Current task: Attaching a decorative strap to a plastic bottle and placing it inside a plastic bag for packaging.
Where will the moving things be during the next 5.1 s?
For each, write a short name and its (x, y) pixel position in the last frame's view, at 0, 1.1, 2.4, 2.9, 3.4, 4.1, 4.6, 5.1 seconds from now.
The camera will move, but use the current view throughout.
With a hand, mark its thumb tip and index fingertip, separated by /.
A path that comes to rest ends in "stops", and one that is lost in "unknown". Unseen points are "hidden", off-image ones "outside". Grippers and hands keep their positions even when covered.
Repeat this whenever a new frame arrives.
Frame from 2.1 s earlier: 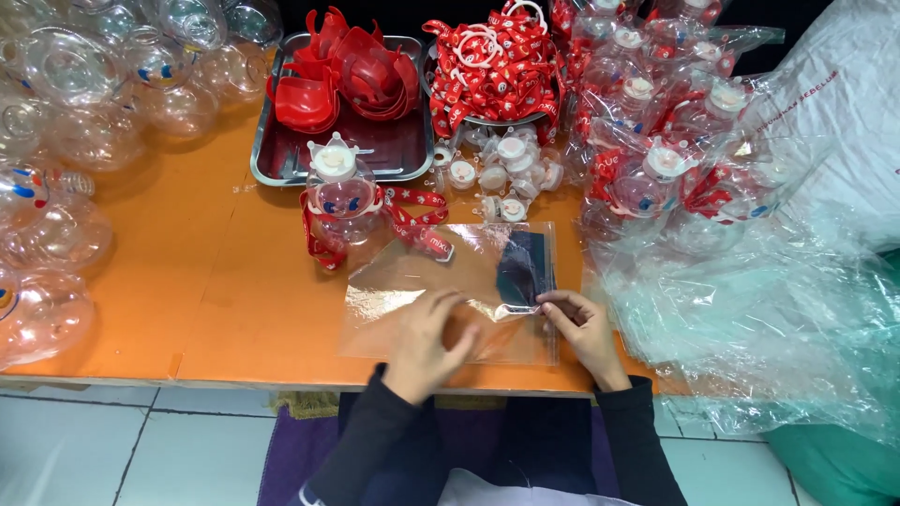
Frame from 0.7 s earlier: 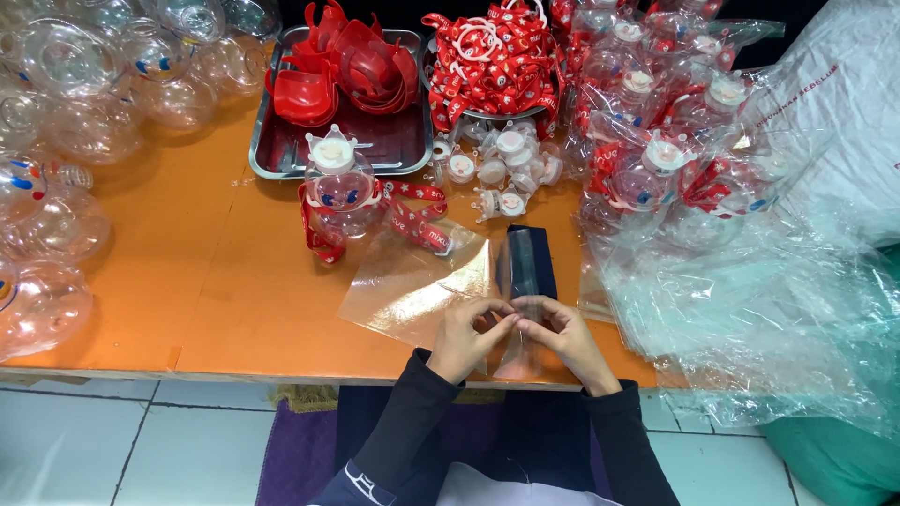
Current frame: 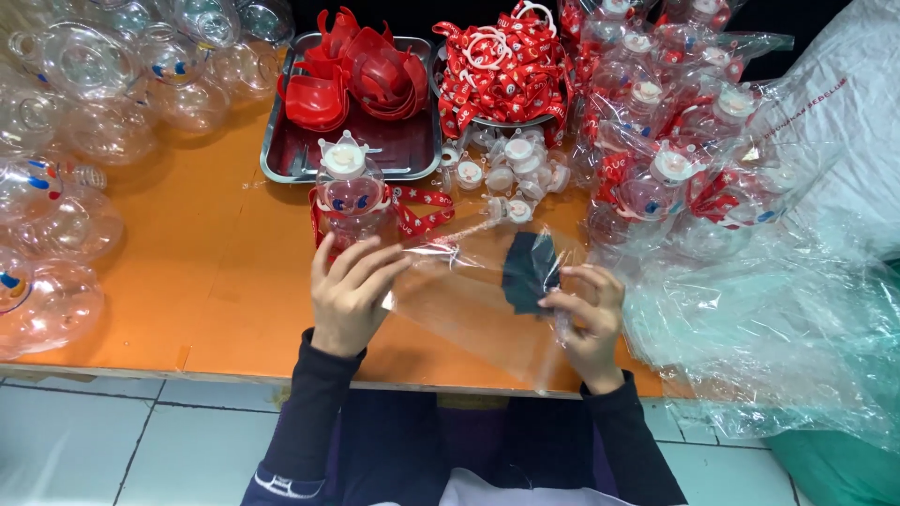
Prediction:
clear plastic bag: (475, 298) (413, 315) (427, 307) (425, 308) (442, 309) (482, 277) (487, 299) (491, 306)
left hand: (394, 262)/(410, 259) (512, 324)/(498, 317) (480, 301)/(468, 300) (527, 331)/(520, 328) (534, 361)/(526, 358) (434, 258)/(428, 257) (437, 289)/(433, 282) (427, 318)/(442, 294)
right hand: (561, 298)/(544, 300) (520, 313)/(515, 309) (574, 316)/(560, 298) (497, 340)/(489, 332) (468, 311)/(480, 284) (480, 306)/(465, 276) (493, 291)/(486, 277) (487, 289)/(480, 242)

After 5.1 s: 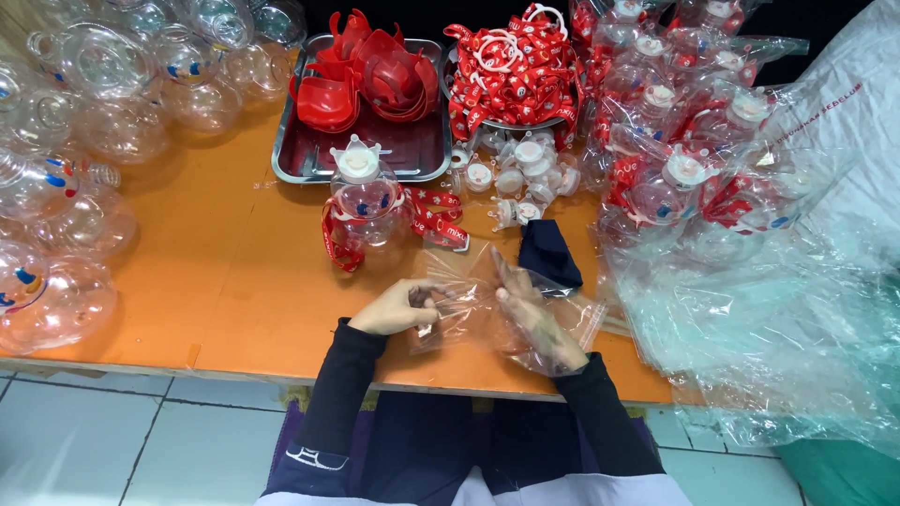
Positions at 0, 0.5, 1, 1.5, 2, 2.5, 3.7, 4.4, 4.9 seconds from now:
clear plastic bag: (499, 309) (501, 314) (501, 312) (505, 319) (487, 327) (489, 327) (500, 318) (488, 309) (479, 319)
left hand: (435, 319)/(450, 296) (451, 304)/(456, 286) (450, 277)/(447, 277) (450, 286)/(459, 279) (458, 294)/(453, 271) (447, 303)/(445, 261) (451, 285)/(444, 299) (453, 304)/(453, 276) (435, 273)/(417, 288)
right hand: (496, 292)/(489, 245) (488, 278)/(478, 264) (516, 265)/(457, 270) (520, 270)/(475, 258) (473, 332)/(460, 266) (482, 302)/(470, 279) (527, 269)/(484, 273) (543, 260)/(493, 256) (560, 263)/(500, 268)

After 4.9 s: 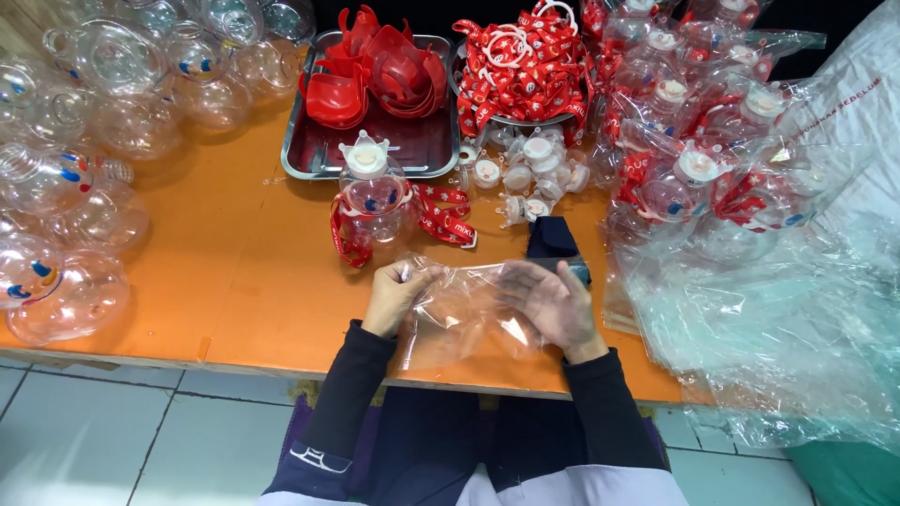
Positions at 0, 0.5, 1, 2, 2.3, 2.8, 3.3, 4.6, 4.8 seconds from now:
clear plastic bag: (485, 316) (484, 308) (500, 282) (504, 259) (497, 263) (495, 272) (496, 265) (468, 278) (468, 287)
left hand: (441, 270)/(423, 285) (440, 268)/(416, 284) (440, 273)/(436, 253) (442, 287)/(437, 248) (448, 292)/(447, 283) (442, 289)/(440, 273) (442, 294)/(431, 257) (401, 288)/(396, 295) (400, 321)/(394, 309)
right hand: (567, 261)/(507, 265) (571, 259)/(506, 253) (563, 275)/(590, 224) (585, 266)/(610, 224) (578, 268)/(600, 224) (578, 269)/(595, 226) (582, 269)/(599, 225) (549, 297)/(568, 234) (556, 294)/(574, 231)

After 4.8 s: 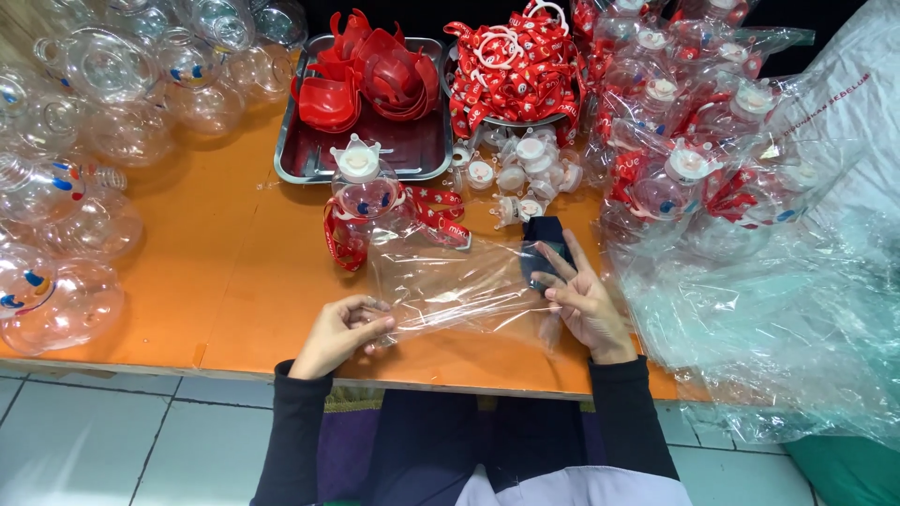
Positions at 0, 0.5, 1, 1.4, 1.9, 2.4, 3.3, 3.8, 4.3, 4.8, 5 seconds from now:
clear plastic bag: (461, 288) (468, 322) (456, 315) (456, 306) (461, 312) (463, 315) (404, 284) (370, 286) (347, 258) stops
clear snowman bottle with red strap: (364, 207) (364, 207) (364, 207) (364, 207) (364, 207) (456, 189) (574, 241) (599, 240) (600, 240) (556, 272) (554, 274)
left hand: (394, 324)/(388, 312) (392, 272)/(399, 269) (375, 269)/(369, 277) (380, 275)/(370, 261) (387, 279)/(375, 268) (387, 280)/(379, 270) (313, 213)/(281, 200) (481, 313)/(440, 267) (527, 280)/(510, 202) (456, 231)/(473, 227) (500, 262)/(501, 252)
right hand: (549, 294)/(566, 230) (558, 309)/(560, 234) (552, 288)/(544, 267) (554, 264)/(557, 234) (342, 214)/(388, 115) (434, 184)/(466, 171) (593, 245)/(635, 239) (681, 248)/(639, 226) (688, 241)/(627, 212) (636, 234)/(574, 232) (637, 241)/(566, 230)

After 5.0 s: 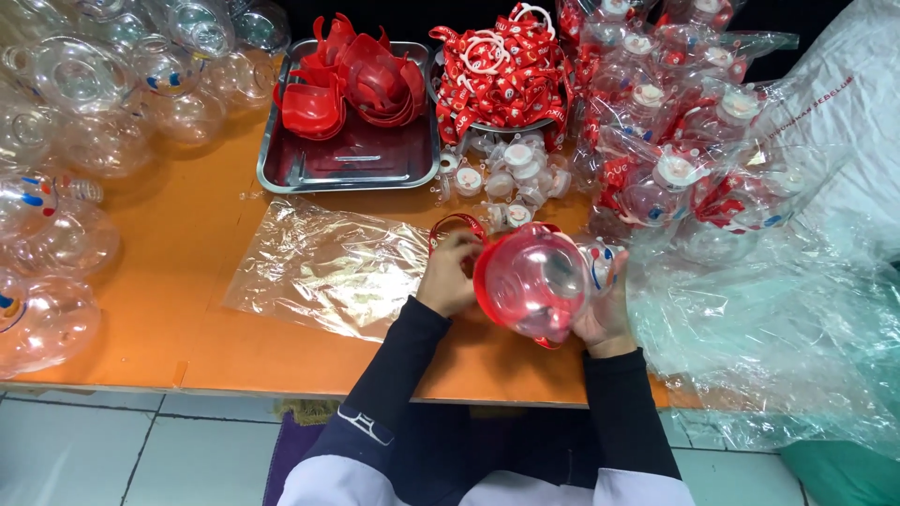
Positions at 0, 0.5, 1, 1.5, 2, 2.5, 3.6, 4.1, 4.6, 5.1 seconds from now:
clear snowman bottle with red strap: (546, 280) (533, 258) (520, 240) (495, 221) (448, 206) (404, 198) (455, 209) (487, 215) (505, 222) (497, 222)
left hand: (491, 268)/(492, 258) (523, 318)/(514, 235) (491, 272)/(492, 238) (412, 231)/(467, 201) (376, 226)/(451, 197) (346, 220)/(425, 194) (383, 223)/(452, 196) (417, 220)/(467, 197) (446, 235)/(507, 240) (431, 231)/(464, 211)
right hand: (628, 246)/(557, 236) (620, 249)/(544, 228) (520, 321)/(515, 256) (514, 305)/(511, 304) (477, 321)/(480, 313) (560, 273)/(548, 269) (542, 219)/(492, 193) (500, 243)/(505, 222) (522, 242)/(531, 211) (506, 249)/(514, 218)

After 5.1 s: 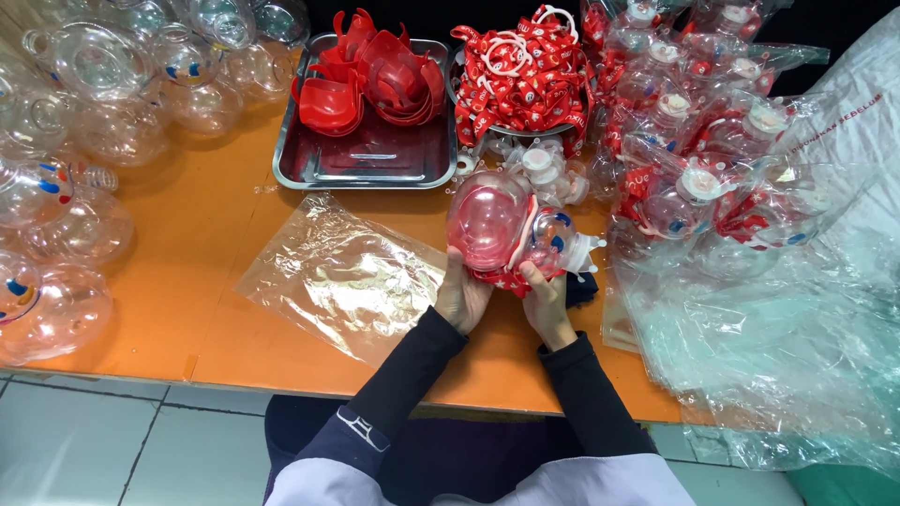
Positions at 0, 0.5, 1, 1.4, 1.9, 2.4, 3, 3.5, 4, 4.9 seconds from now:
clear plastic bag: (343, 275) (343, 275) (343, 275) (343, 275) (351, 292) (368, 291) (368, 292) (363, 295) (372, 297) (377, 270)
clear snowman bottle with red strap: (513, 228) (520, 226) (494, 242) (500, 237) (528, 227) (533, 235) (506, 261) (499, 268) (492, 265) (489, 273)
left hand: (449, 234)/(481, 215) (496, 262)/(494, 235) (501, 256)/(488, 235) (510, 259)/(488, 232) (400, 334)/(399, 304) (448, 314)/(415, 291) (454, 311)/(445, 299) (429, 293)/(430, 285) (420, 295)/(421, 281) (442, 279)/(447, 241)
right hand: (523, 256)/(532, 225) (551, 248)/(533, 226) (518, 268)/(506, 236) (525, 263)/(515, 230) (554, 255)/(551, 229) (561, 258)/(551, 235) (531, 279)/(523, 255) (527, 282)/(516, 259) (512, 295)/(512, 266) (489, 312)/(498, 292)

